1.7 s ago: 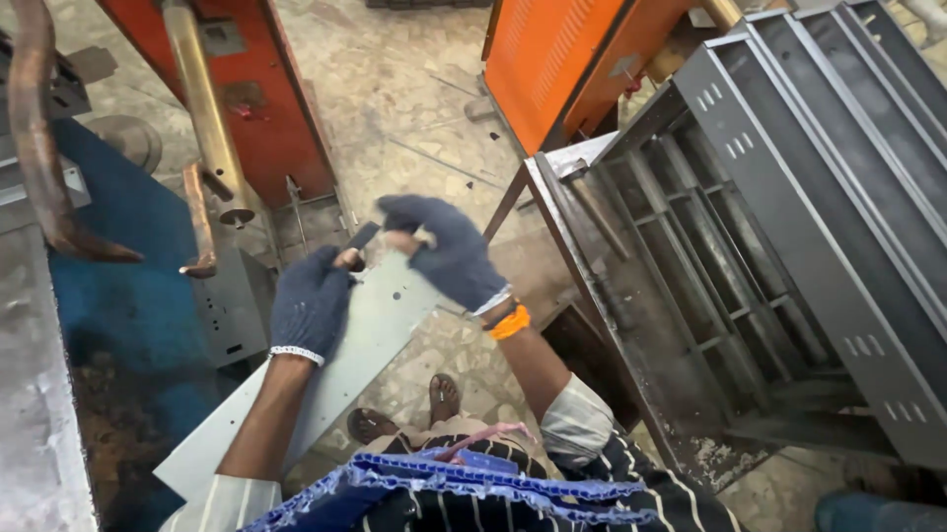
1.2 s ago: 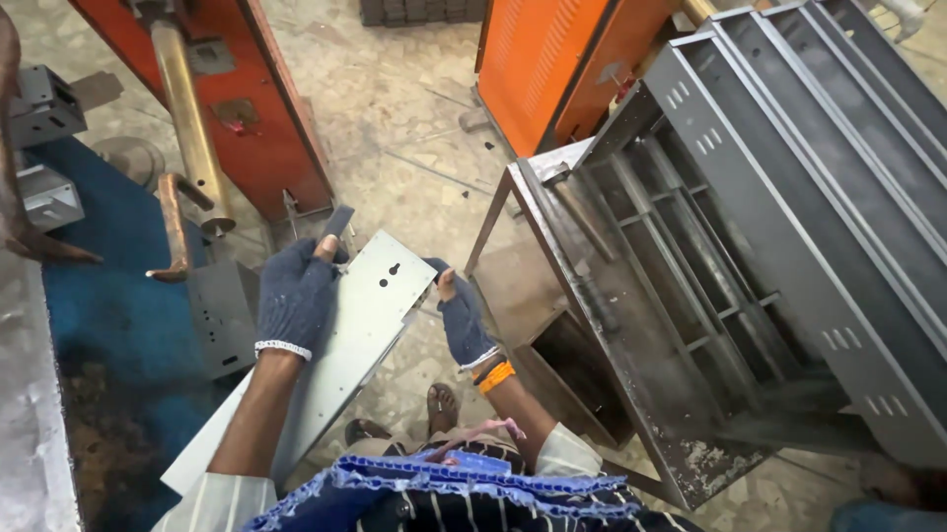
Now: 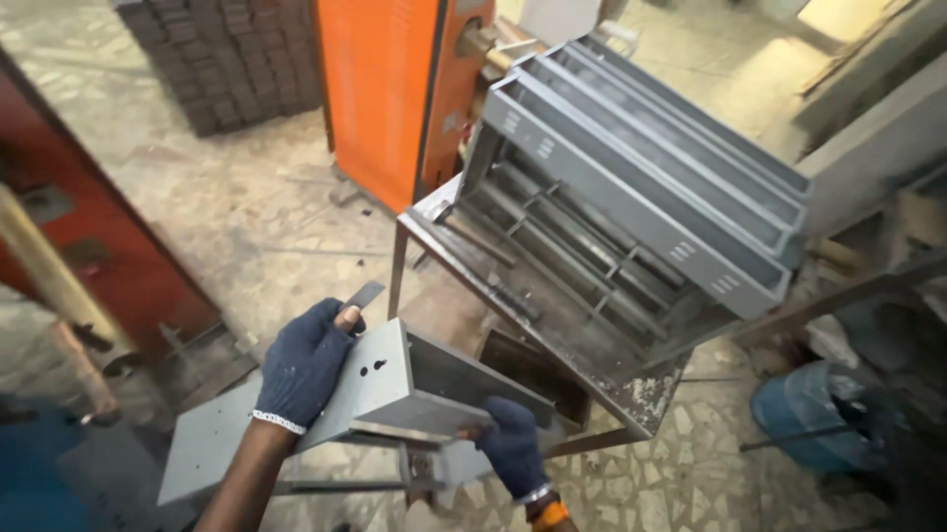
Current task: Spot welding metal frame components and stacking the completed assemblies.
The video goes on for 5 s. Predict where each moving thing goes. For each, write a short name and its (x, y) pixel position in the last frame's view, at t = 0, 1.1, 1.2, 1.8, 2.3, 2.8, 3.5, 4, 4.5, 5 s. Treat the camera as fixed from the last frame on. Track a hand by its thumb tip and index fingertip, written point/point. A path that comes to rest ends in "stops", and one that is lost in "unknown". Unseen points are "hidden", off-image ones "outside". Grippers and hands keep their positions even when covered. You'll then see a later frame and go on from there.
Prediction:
gray metal frame assembly with vented tray: (370, 426) (562, 354) (578, 332) (664, 106) (606, 19) (586, 19) (586, 22) (574, 10) (571, 7) (592, 13)
small flat metal strip: (363, 299) (375, 245) (391, 230) (417, 132) (441, 42) (452, 28) (452, 51) (430, 40) (429, 47) (417, 68)
left hand: (351, 309)/(350, 329) (375, 258)/(396, 267) (391, 245)/(407, 261) (467, 137)/(485, 146) (453, 57)/(468, 73) (457, 39)/(477, 62) (456, 61)/(476, 71) (434, 52)/(456, 78) (432, 60)/(452, 80) (418, 82)/(436, 98)
right hand: (460, 436)/(481, 418) (556, 341)/(595, 340) (569, 297)/(607, 303) outside/(704, 11) outside (655, 37)/(650, 30) (494, 159)/(498, 153) (481, 151)/(477, 139) (476, 153)/(483, 135) (485, 143)/(507, 104)

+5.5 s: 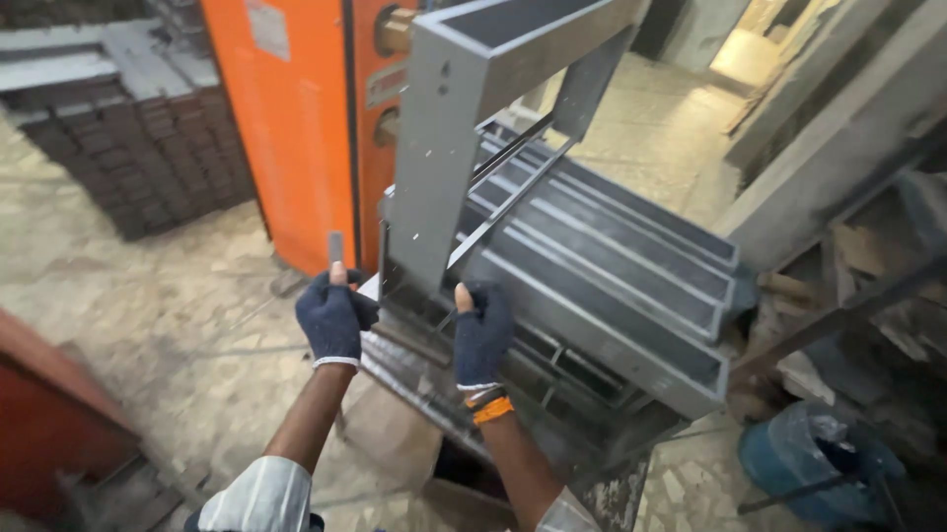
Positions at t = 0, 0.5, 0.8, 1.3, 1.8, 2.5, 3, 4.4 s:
small flat metal strip: (336, 250) (288, 377) (230, 480) outside outside outside outside (215, 531)
long flat hand file: (411, 384) (409, 367) (390, 374) outside outside outside outside (308, 456)
left hand: (331, 265)/(355, 280) (282, 386)/(305, 395) (232, 495)/(217, 468) outside outside outside outside (217, 526)/(237, 518)
right hand: (462, 287)/(470, 291) (452, 414)/(458, 390) (438, 425)/(440, 398) (218, 527)/(166, 497) (153, 520)/(124, 493) outside outside (376, 496)/(392, 464)

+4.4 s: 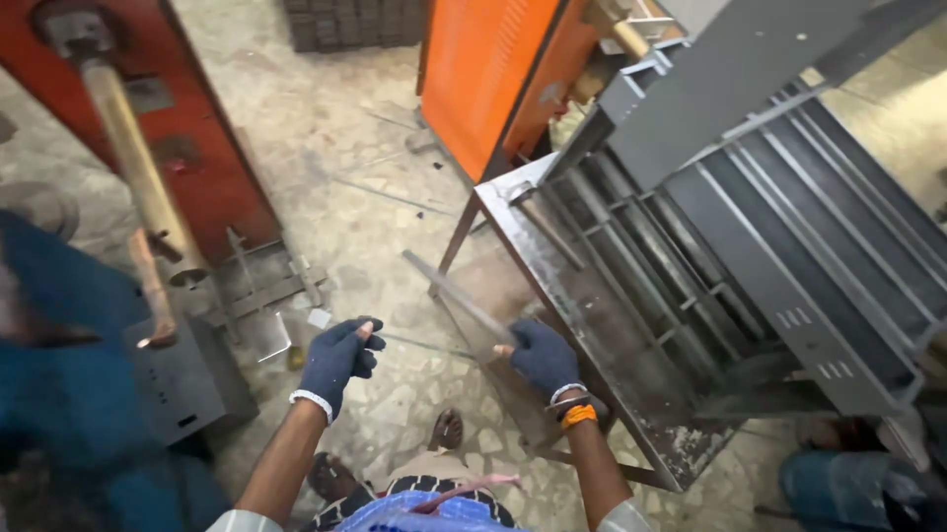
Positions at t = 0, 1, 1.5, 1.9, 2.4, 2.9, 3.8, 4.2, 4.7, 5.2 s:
small flat metal strip: (363, 328) (183, 397) (90, 433) hidden hidden hidden hidden hidden (195, 431) (91, 369)
long flat hand file: (463, 300) (514, 237) (523, 269) stops
gray metal frame assembly with vented tray: outside outside outside outside outside outside (362, 412) (427, 404) (380, 441) (284, 412)
left hand: (367, 325)/(378, 326) (350, 369)/(353, 362) (147, 443)/(155, 426) (2, 521)/(9, 520) (62, 480)/(41, 495) (222, 401)/(207, 402) (352, 380)/(354, 375) (383, 382)/(392, 374) (217, 434)/(237, 430) (220, 402)/(129, 346)
right hand: (494, 358)/(510, 339) (534, 278)/(541, 271) (420, 342)/(421, 323) (374, 381)/(378, 361) (334, 406)/(338, 388) (264, 424)/(268, 407) (390, 340)/(366, 322) (394, 348)/(387, 332) (322, 394)/(343, 380) (218, 333)/(243, 335)

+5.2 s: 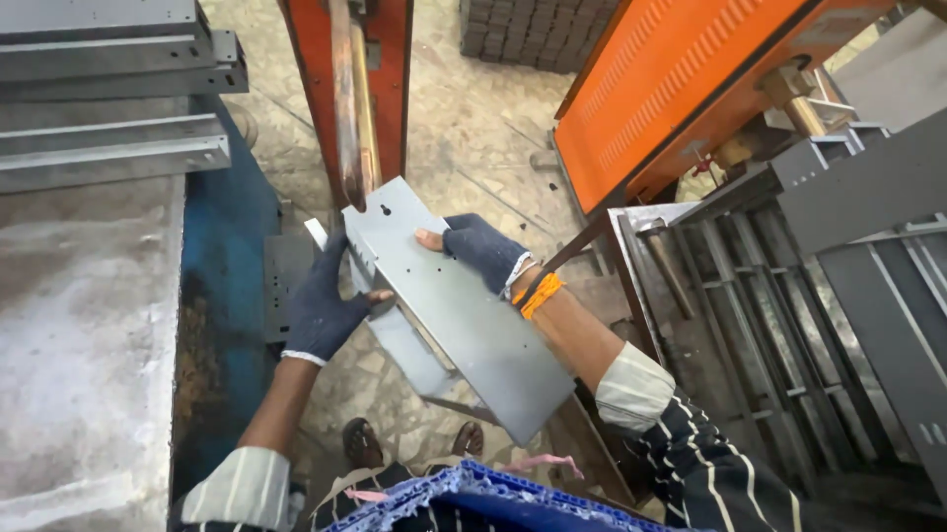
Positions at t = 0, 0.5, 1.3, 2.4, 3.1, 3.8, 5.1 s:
small flat metal strip: (317, 233) (322, 210) (325, 218) (316, 229) (348, 254) (351, 254) (354, 249)
gray metal frame assembly with vented tray: (451, 318) (434, 306) (435, 302) (408, 303) (404, 308) (410, 307) (390, 300)
left hand: (391, 296)/(343, 227) (373, 270)/(342, 221) (370, 277)/(337, 246) (322, 229)/(327, 205) (353, 229)/(342, 209) (353, 230)/(346, 210) (360, 223)/(350, 199)
right hand: (420, 237)/(424, 249) (382, 325)/(396, 217) (362, 281)/(392, 204) (381, 298)/(387, 207) (375, 296)/(387, 206) (380, 299)/(388, 206) (372, 293)/(394, 203)

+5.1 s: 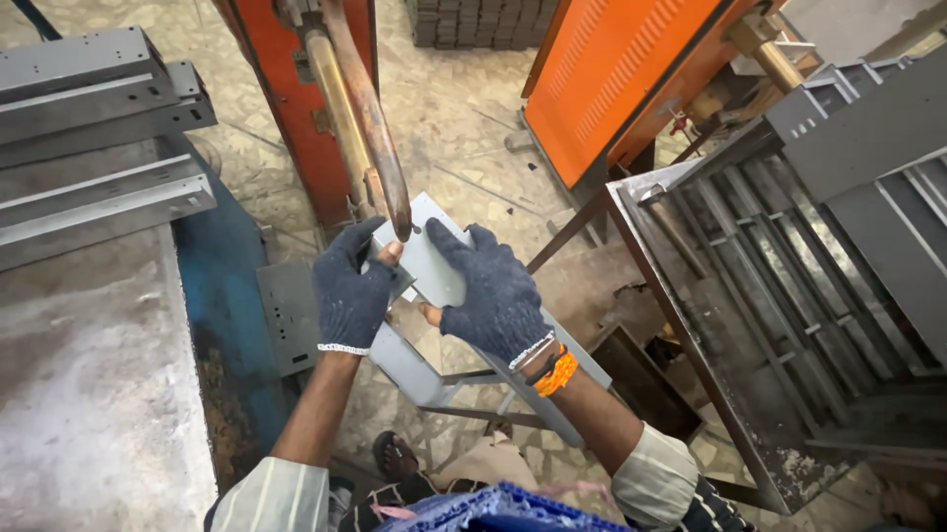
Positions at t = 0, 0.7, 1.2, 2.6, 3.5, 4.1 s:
gray metal frame assembly with vented tray: (476, 328) (478, 332) (474, 331) (491, 319) (499, 321) (499, 318)
left hand: (398, 248)/(381, 225) (400, 249)/(382, 225) (402, 247)/(387, 226) (374, 245)/(374, 221) (375, 253)/(373, 233) (418, 289)/(373, 235)

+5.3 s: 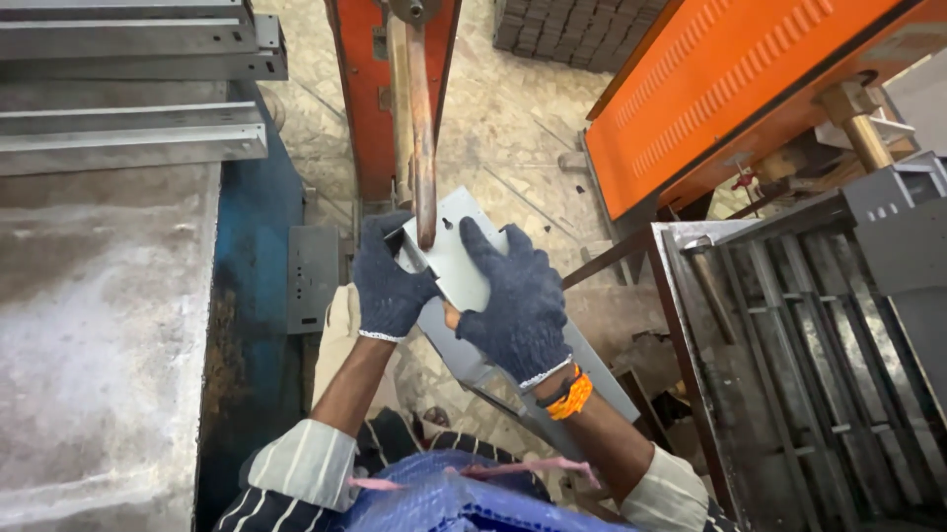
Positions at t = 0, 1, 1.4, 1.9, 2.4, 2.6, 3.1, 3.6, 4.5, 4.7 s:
small flat metal strip: (416, 256) (407, 250) (431, 268) (433, 262) (430, 266) (422, 269) (412, 289) (404, 305) (538, 327) (537, 344)
gray metal frame assembly with vented tray: (506, 328) (499, 304) (526, 291) (535, 288) (507, 332) (476, 340) (502, 383) (539, 434) (396, 361) (423, 373)
left hand: (449, 265)/(408, 221) (437, 265)/(395, 202) (464, 276)/(411, 231) (458, 273)/(393, 239) (452, 282)/(414, 216) (448, 285)/(420, 220) (436, 334)/(427, 264) (387, 321)/(387, 321) (510, 362)/(504, 347) (509, 378)/(504, 375)
right hand: (447, 315)/(466, 222) (441, 287)/(459, 197) (474, 292)/(476, 211) (480, 295)/(474, 214) (462, 315)/(489, 219) (449, 320)/(500, 221) (460, 362)/(534, 268) (495, 427)/(571, 313) (476, 411)/(488, 381) (501, 400)/(514, 383)

